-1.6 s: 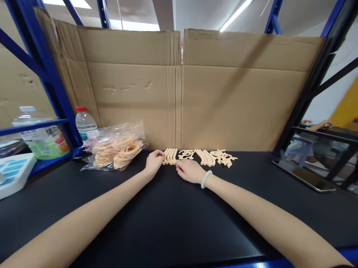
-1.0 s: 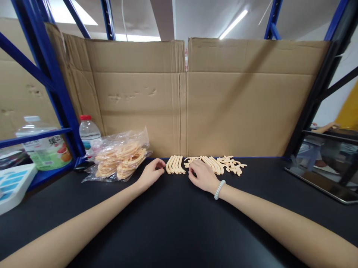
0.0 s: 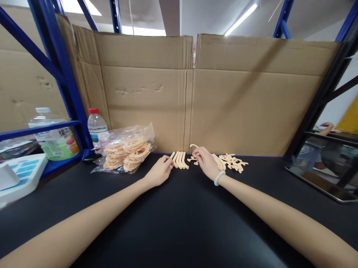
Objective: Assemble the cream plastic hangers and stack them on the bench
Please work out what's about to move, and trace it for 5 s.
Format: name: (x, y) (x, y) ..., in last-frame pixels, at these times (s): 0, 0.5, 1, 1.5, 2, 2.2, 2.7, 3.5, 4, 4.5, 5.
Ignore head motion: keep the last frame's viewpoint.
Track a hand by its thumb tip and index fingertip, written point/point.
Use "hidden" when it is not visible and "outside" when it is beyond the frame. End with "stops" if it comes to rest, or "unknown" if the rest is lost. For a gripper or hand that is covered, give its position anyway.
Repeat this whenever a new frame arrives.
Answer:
cream curved hanger arm: (172, 156) (166, 157) (162, 158) (170, 155) (180, 166) (178, 173) (179, 176) (182, 181) stops
cream hanger hook: (195, 147) (204, 165) (203, 170) (206, 167) (208, 166) (208, 165) (205, 165) (202, 166) stops
left hand: (170, 167)/(174, 168) (169, 164)/(169, 166) (166, 161)/(163, 160) (173, 162)/(168, 155) (196, 179)/(190, 174) (197, 181)/(190, 179) (199, 181)/(191, 183) (200, 185)/(192, 189) stops
right hand: (195, 154)/(193, 156) (204, 166)/(201, 168) (202, 172)/(203, 169) (203, 173)/(207, 162) (200, 178)/(203, 175) (200, 177)/(202, 175) (201, 174)/(202, 176) (199, 177)/(202, 179) (196, 180)/(200, 182) stops

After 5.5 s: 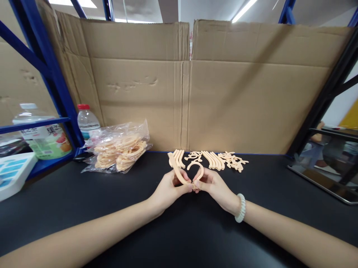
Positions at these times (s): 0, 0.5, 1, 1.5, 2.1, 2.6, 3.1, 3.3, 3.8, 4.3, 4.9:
cream curved hanger arm: (178, 172) (176, 170) (175, 170) (175, 170) (174, 171) (173, 177) (172, 179) (176, 175) (176, 175) (174, 173) (175, 169)
cream hanger hook: (200, 167) (196, 165) (193, 163) (192, 163) (191, 165) (186, 173) (186, 176) (187, 175) stops
cream curved hanger arm: (209, 159) (209, 159) (209, 159) (211, 155) (199, 162) (203, 158) (201, 163) (199, 164) (199, 166) (196, 167) (200, 164)
left hand: (197, 186)/(187, 181) (196, 183)/(188, 181) (196, 180)/(186, 178) (194, 180)/(186, 178) (195, 182)/(187, 178) (196, 185)/(193, 182) (196, 187)/(194, 184) (197, 190)/(193, 187) (196, 190)/(193, 186) (195, 188)/(190, 185) (193, 179)/(189, 179)
right hand: (191, 182)/(197, 183) (194, 175)/(195, 176) (210, 168)/(205, 166) (213, 158)/(208, 160) (203, 166)/(202, 165) (198, 179)/(199, 171) (197, 179)/(195, 172) (195, 182)/(194, 177) (195, 183)/(194, 181) (194, 186)/(192, 183) (192, 184)/(195, 176)

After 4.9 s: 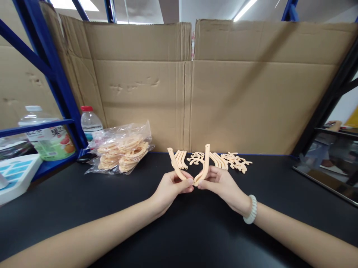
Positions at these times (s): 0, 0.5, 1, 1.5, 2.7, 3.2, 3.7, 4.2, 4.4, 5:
cream curved hanger arm: (178, 170) (183, 173) (184, 180) stops
cream hanger hook: (188, 174) (201, 171) (206, 164) (201, 166) stops
cream curved hanger arm: (206, 166) (220, 173) (221, 182) (219, 179) stops
left hand: (197, 181)/(193, 181) (186, 173)/(180, 170) (176, 173)/(172, 172) (176, 180)/(175, 182) (173, 177)/(174, 178) (172, 177)/(173, 178) (172, 178)/(172, 178) stops
right hand: (196, 185)/(198, 177) (225, 176)/(221, 172) (230, 181)/(229, 181) (227, 182)/(228, 179) (226, 185)/(231, 179) (225, 183)/(231, 178) (225, 183)/(230, 178) (225, 182)/(230, 178) (227, 183)/(231, 178) (231, 179)/(230, 178)

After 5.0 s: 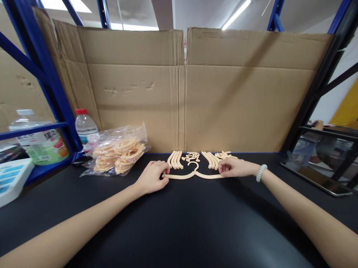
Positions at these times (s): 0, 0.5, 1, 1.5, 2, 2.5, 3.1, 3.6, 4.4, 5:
cream curved hanger arm: (169, 159) (169, 159) (169, 159) (169, 159) (167, 159) (162, 160) (160, 152) (182, 164) (173, 173) (172, 176)
cream hanger hook: hidden hidden (193, 155) (193, 155) (192, 155) (193, 147) (197, 139) (197, 168) (205, 165) (198, 166)
left hand: (165, 178)/(167, 176) (160, 165)/(166, 168) (161, 166)/(172, 164) (160, 168)/(173, 164) (163, 169)/(171, 169) (164, 168)/(169, 171) (163, 161)/(168, 161) (188, 179)/(182, 166) (191, 181)/(185, 181) (192, 183)/(184, 185)
right hand: (223, 176)/(223, 175) (223, 175)/(223, 175) (222, 172)/(223, 173) (211, 158)/(209, 159) (191, 157)/(193, 156) (194, 147)/(194, 149) (199, 138)/(197, 140) (195, 172)/(195, 164) (194, 176)/(196, 176) (193, 174)/(192, 180)

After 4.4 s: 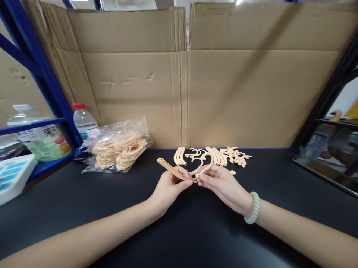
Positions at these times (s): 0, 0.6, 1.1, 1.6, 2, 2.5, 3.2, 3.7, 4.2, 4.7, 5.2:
cream curved hanger arm: (175, 172) (174, 175) (174, 178) (174, 179) (175, 180) (175, 177) (175, 172) (174, 170) stops
cream hanger hook: (210, 162) (203, 164) (202, 163) (203, 163) (203, 164) (204, 165) (201, 164) (191, 165) (193, 163) stops
cream curved hanger arm: (213, 155) (213, 155) (213, 155) (213, 155) (213, 155) (213, 155) (213, 155) (213, 155) (213, 155) (214, 149) (203, 155)
left hand: (195, 180)/(188, 180) (196, 183)/(187, 184) (196, 184)/(189, 187) (200, 184)/(192, 189) (200, 186)/(191, 190) (200, 186)/(190, 184) (197, 183)/(189, 176) (198, 184)/(193, 178) (197, 181)/(198, 179) (197, 180)/(196, 178) (197, 180)/(192, 179)
right hand: (199, 175)/(200, 174) (197, 172)/(196, 178) (197, 173)/(196, 180) (196, 174)/(201, 181) (194, 176)/(201, 182) (193, 176)/(200, 182) (192, 177)/(198, 183) (211, 154)/(204, 155) (215, 163)/(211, 164) (219, 149)/(214, 150) (212, 157)/(207, 156)

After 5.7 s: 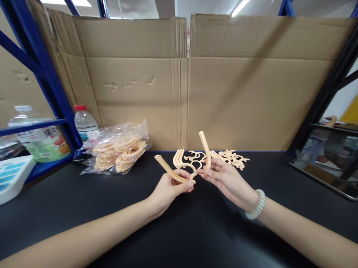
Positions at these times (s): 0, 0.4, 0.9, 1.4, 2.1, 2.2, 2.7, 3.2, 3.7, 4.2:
cream curved hanger arm: (172, 173) (171, 174) (172, 175) (174, 174) (173, 170) (174, 170) (172, 164) (176, 166) (178, 172) (180, 182)
cream hanger hook: (193, 167) (187, 172) (186, 174) (187, 176) (189, 168) (190, 166) (188, 151) (196, 148) (199, 154) (200, 162)
cream curved hanger arm: (207, 151) (207, 160) (206, 165) (203, 169) (200, 169) (201, 168) (214, 162) (218, 167) (218, 174) (217, 183)
left hand: (197, 184)/(191, 181) (196, 187)/(192, 182) (196, 190)/(193, 186) (196, 192)/(193, 188) (195, 186)/(190, 184) (195, 185)/(191, 183) (182, 166)/(180, 165) (167, 164)/(165, 161) (170, 171)/(165, 169) (170, 181)/(165, 178)
right hand: (205, 169)/(206, 161) (198, 180)/(199, 173) (196, 184)/(196, 179) (194, 189)/(192, 185) (192, 190)/(192, 185) (191, 189)/(191, 182) (207, 168)/(207, 165) (224, 167)/(227, 163) (227, 175)/(230, 170) (228, 180)/(232, 176)

